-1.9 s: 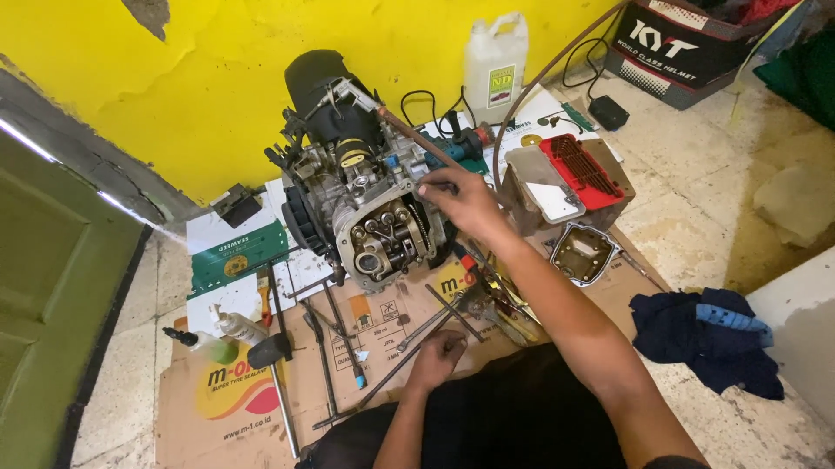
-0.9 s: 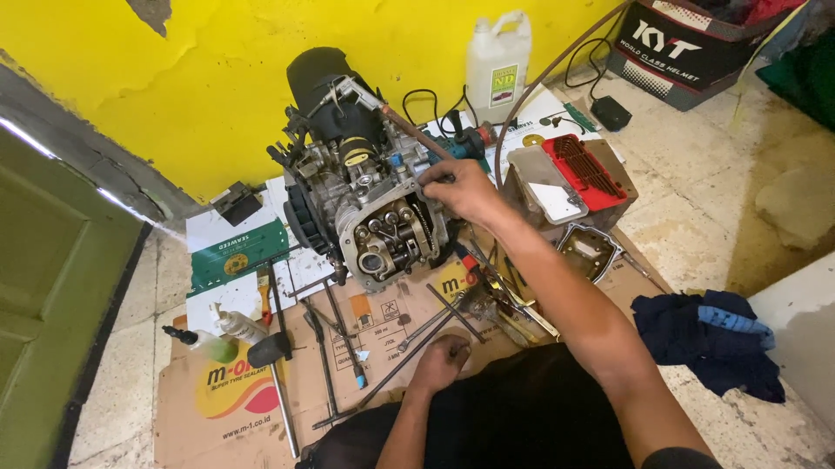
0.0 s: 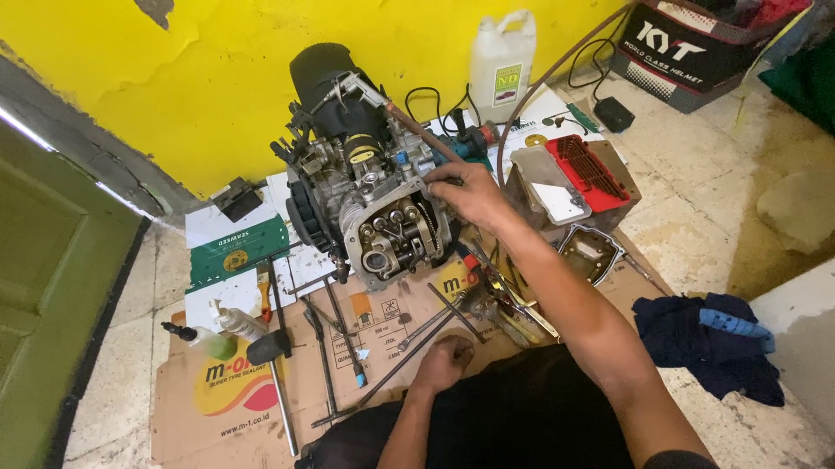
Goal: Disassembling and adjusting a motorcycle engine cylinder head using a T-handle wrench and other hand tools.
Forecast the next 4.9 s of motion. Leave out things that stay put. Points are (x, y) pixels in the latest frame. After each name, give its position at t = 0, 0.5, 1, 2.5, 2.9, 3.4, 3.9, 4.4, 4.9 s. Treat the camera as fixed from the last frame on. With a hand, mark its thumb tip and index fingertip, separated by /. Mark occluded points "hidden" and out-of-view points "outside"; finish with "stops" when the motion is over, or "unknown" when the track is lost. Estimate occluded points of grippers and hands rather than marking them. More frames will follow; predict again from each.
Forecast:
gold combination wrench: (522, 307) (522, 307) (522, 307) (522, 307) (522, 307) (522, 307) (530, 307) (557, 302) (515, 164)
long steel bolt: hidden (440, 189) (451, 195) hidden hidden (555, 178) (555, 178) (555, 178) hidden
left hand: (470, 353)/(470, 346) (471, 353)/(471, 347) (472, 354)/(472, 348) (473, 351)/(473, 347) (478, 349)/(477, 347) (477, 362)/(475, 354) (475, 355)/(474, 349) (444, 290)/(448, 281) (425, 154)/(414, 160)
right hand: (431, 192)/(425, 179) (439, 202)/(435, 183) (447, 207)/(442, 184) (540, 164)/(543, 164) (546, 172)/(550, 150) (530, 280)/(532, 281) (542, 329)/(554, 324) (576, 307)/(585, 309) (561, 188)/(558, 178)

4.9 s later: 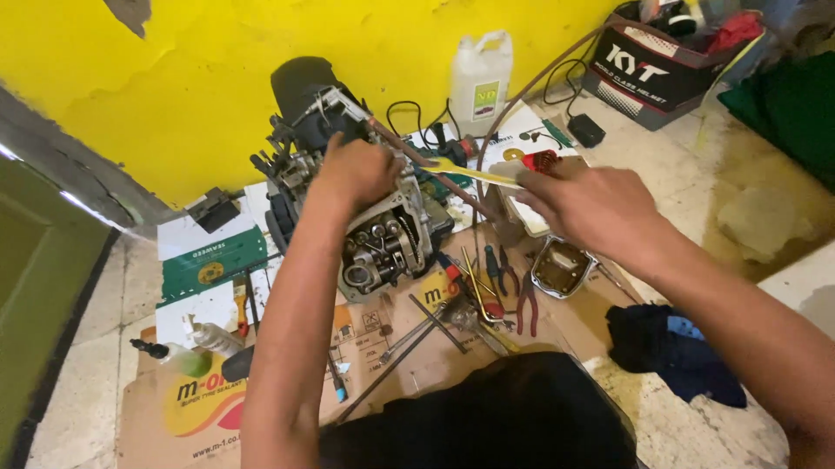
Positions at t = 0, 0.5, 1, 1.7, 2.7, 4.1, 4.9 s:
gold combination wrench: (480, 176) (435, 189) (430, 187) (443, 185) (453, 187) (494, 291) (513, 305)
left hand: (400, 166)/(390, 172) (396, 159)/(390, 169) (396, 169)/(390, 171) (402, 171)/(394, 175) (394, 175)/(390, 183) (387, 165)/(390, 163) (351, 132)/(373, 121)
right hand: (531, 200)/(529, 190) (477, 206)/(491, 200) (475, 198)/(485, 206) (471, 197)/(502, 206) (477, 195)/(515, 184) (516, 309)/(522, 306) (380, 179)/(394, 159)

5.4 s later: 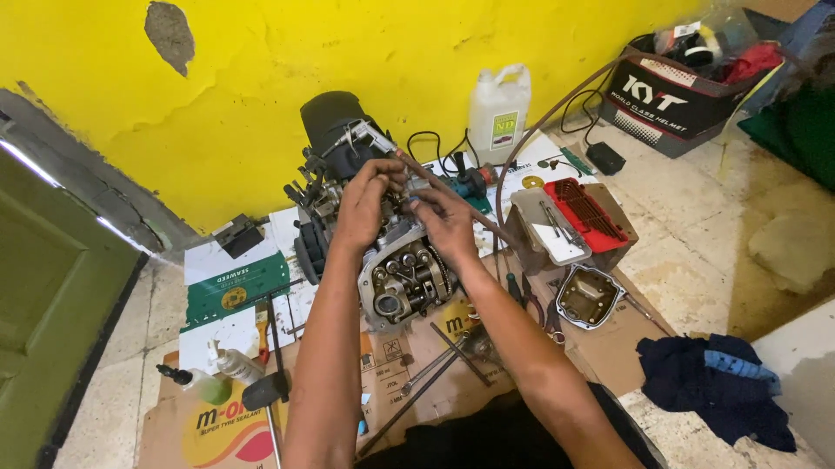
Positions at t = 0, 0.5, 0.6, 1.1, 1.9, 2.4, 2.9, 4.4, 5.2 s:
left hand: (378, 170)/(399, 160) (377, 179)/(400, 169) (377, 179)/(400, 169) (373, 176)/(401, 171) (366, 177)/(391, 169) (333, 206)/(325, 189) (371, 256)/(352, 221) (367, 261)/(351, 229) (369, 262)/(353, 230)

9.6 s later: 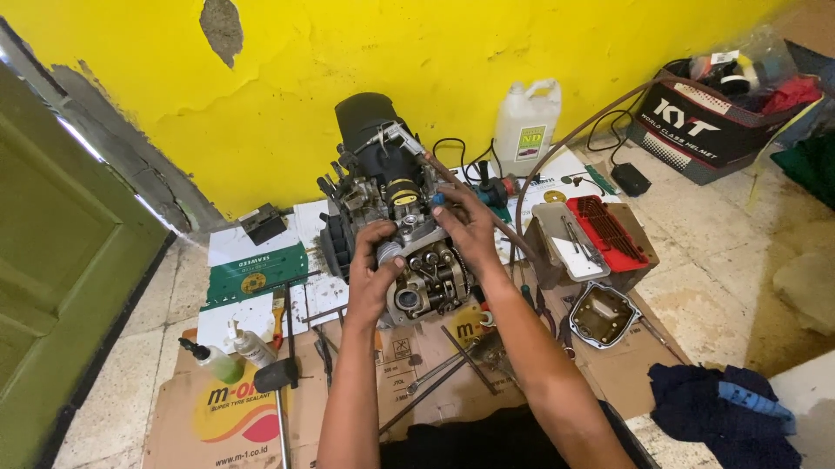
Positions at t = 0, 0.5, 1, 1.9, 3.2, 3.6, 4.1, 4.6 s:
T-handle socket wrench: (429, 390) (429, 390) (429, 390) (429, 390) (454, 381) (501, 360) (520, 354) (597, 161)
blue-capped engine sensor: (437, 199) (442, 196) (454, 186) (568, 260) (576, 256) stops
right hand: (433, 209)/(437, 188) (451, 201)/(445, 182) (459, 194)/(462, 179) (569, 265)/(572, 261) (481, 367)/(482, 365) (513, 339)/(509, 328) (547, 334)/(540, 325) (613, 131)/(614, 114)

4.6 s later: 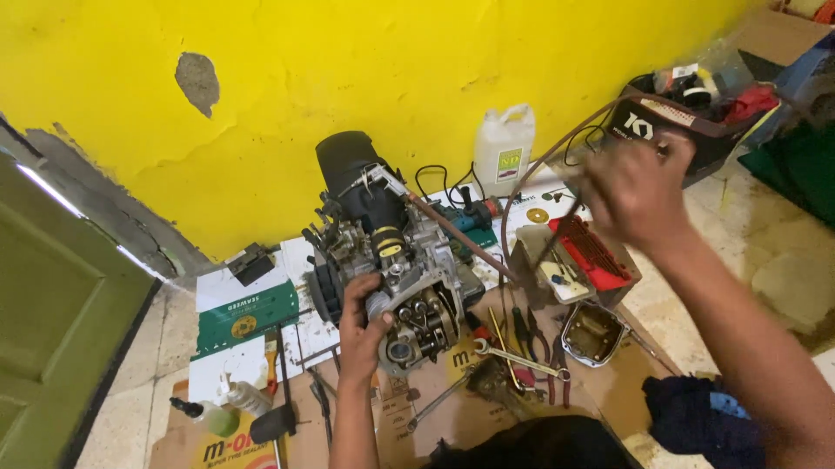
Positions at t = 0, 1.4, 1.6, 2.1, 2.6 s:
T-handle socket wrench: (562, 228) (405, 117) (404, 123) (386, 122) (381, 137)
right hand: (580, 172)/(580, 156) outside/(392, 16) (383, 5)/(378, 7) (356, 15)/(349, 15) (351, 24)/(360, 31)

